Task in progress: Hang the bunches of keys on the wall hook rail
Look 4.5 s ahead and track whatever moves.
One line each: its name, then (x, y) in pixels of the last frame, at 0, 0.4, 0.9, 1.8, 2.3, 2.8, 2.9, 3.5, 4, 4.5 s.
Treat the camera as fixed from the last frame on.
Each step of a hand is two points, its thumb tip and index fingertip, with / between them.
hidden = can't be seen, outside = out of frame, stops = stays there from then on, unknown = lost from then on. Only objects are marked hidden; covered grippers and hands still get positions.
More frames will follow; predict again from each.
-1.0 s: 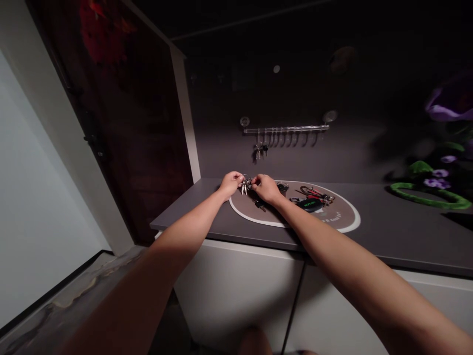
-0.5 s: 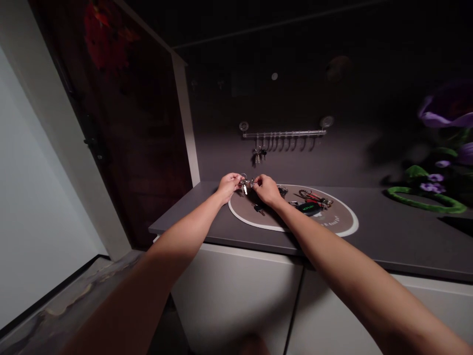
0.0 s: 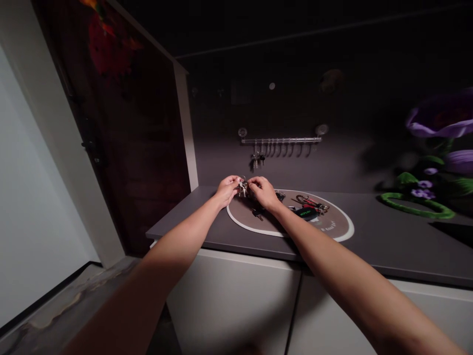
key bunch with tan strap: (245, 188) (247, 188) (251, 186) (268, 160) (267, 162) stops
left hand: (242, 178)/(240, 180) (245, 177)/(242, 179) (249, 180)/(247, 181) (249, 190)/(251, 194) (248, 190)/(251, 194) (246, 189)/(248, 193) (245, 188)/(248, 192) (247, 185)/(250, 184) (248, 190)/(251, 191) (251, 192)/(254, 193)
right hand: (252, 184)/(248, 184) (252, 180)/(249, 182) (255, 178)/(253, 180) (273, 149)/(270, 152) (271, 153)/(269, 154) (270, 156)/(269, 159) (270, 157)/(269, 159) (270, 173)/(271, 167) (263, 188)/(260, 184) (263, 192)/(258, 189)

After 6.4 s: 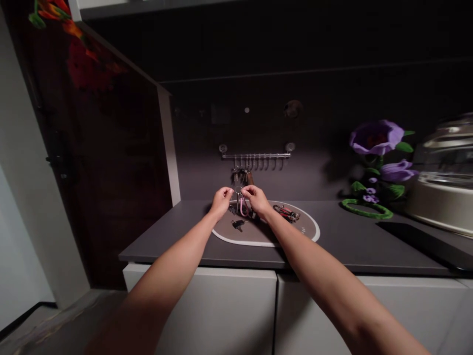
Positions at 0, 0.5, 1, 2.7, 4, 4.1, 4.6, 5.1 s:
key bunch with pink loop: (242, 203) (247, 190) hidden (251, 178) stops
small silver key bunch: hidden (233, 209) (233, 209) (233, 209) (236, 209) (236, 209) (235, 201) (237, 200)
left hand: (232, 190)/(234, 193) (230, 194)/(234, 198) (228, 194)/(232, 198) (226, 194)/(229, 196) (234, 203)/(235, 204) (235, 202)/(236, 203) (236, 195)/(235, 195) (237, 194)/(236, 193)
right hand: (242, 190)/(243, 192) (248, 176)/(250, 180) unknown

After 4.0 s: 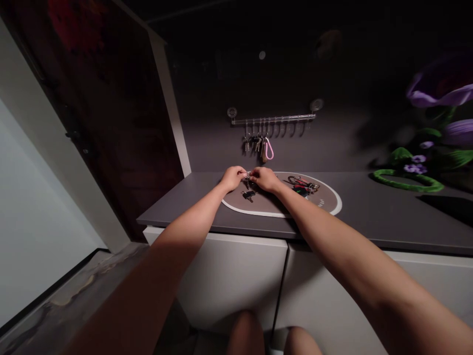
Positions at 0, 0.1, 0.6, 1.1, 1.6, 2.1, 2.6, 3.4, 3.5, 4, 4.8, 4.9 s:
small silver key bunch: (248, 180) (248, 180) (247, 171) (249, 171) (253, 166) (265, 159) (276, 137) (272, 140) (271, 141) stops
left hand: (246, 174)/(247, 176) (247, 173)/(248, 175) (248, 165)/(247, 166) (249, 165)/(248, 164) (250, 166)/(250, 166) (252, 173)/(254, 176) (252, 173)/(254, 177) (251, 173)/(252, 177) (250, 172)/(252, 177) (249, 172)/(252, 176) (250, 177)/(253, 176) (249, 177)/(253, 176)
right hand: (251, 179)/(250, 177) (251, 177)/(250, 176) (251, 168)/(250, 168) (251, 166)/(252, 167) (255, 161)/(257, 163) (267, 153)/(269, 156) (275, 138)/(277, 135) (271, 137)/(273, 135) (271, 139)/(273, 137) (275, 147)/(276, 144) (261, 174)/(260, 172) (259, 177)/(259, 176)

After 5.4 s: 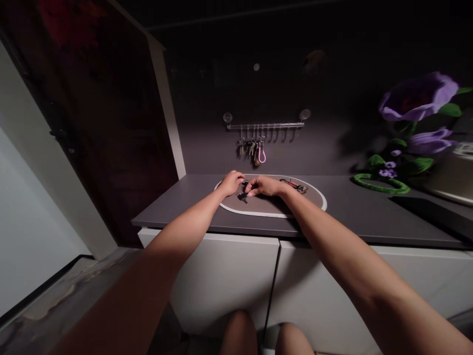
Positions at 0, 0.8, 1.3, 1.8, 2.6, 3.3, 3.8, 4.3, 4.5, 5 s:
black-headed key bunch: (243, 195) (245, 184) (250, 173) (247, 172) (252, 173) (263, 155) (269, 144) stops
left hand: (242, 179)/(245, 179) (246, 174)/(248, 176) (250, 176)/(249, 177) (245, 168)/(244, 170) (248, 170)/(250, 171) (246, 175)/(247, 179) stops
right hand: (247, 197)/(247, 194) (251, 181)/(251, 180) (254, 173)/(253, 172) (254, 173)/(251, 170) (255, 167)/(256, 169) unknown

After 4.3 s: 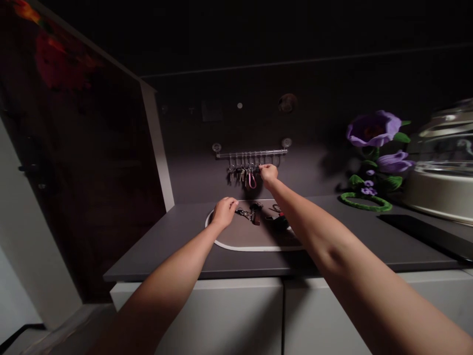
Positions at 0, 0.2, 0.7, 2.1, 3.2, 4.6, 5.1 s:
key bunch with metal clip: (247, 215) (247, 215) (247, 215) (241, 213) (241, 208) (264, 173) (263, 175)
right hand: (259, 166)/(258, 168) (260, 166)/(259, 168) (259, 168)/(260, 170) (244, 213)/(242, 215) (240, 198)/(242, 200) (262, 162)/(263, 167) unknown

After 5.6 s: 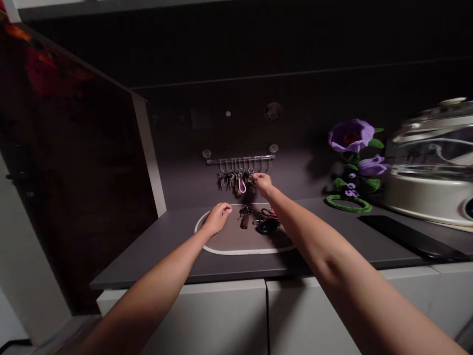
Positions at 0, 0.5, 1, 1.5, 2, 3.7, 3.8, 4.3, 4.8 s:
key bunch with dark brown fob: (245, 218) (245, 218) (245, 218) (245, 218) (245, 216) (255, 197) (257, 195) (259, 190) (261, 187)
left hand: (230, 210)/(232, 212) (235, 210)/(237, 209) (243, 203)/(244, 201) (242, 207)/(244, 208) (243, 199)/(245, 201) (242, 190)/(244, 192) (242, 191)/(245, 193) (246, 196)/(250, 198) (246, 196)/(249, 199)
right hand: (249, 174)/(251, 177) (252, 188)/(253, 185) (253, 203)/(249, 202) (251, 208)/(249, 207) (250, 206)/(247, 205) (256, 179)/(255, 181) (257, 175)/(256, 178) unknown

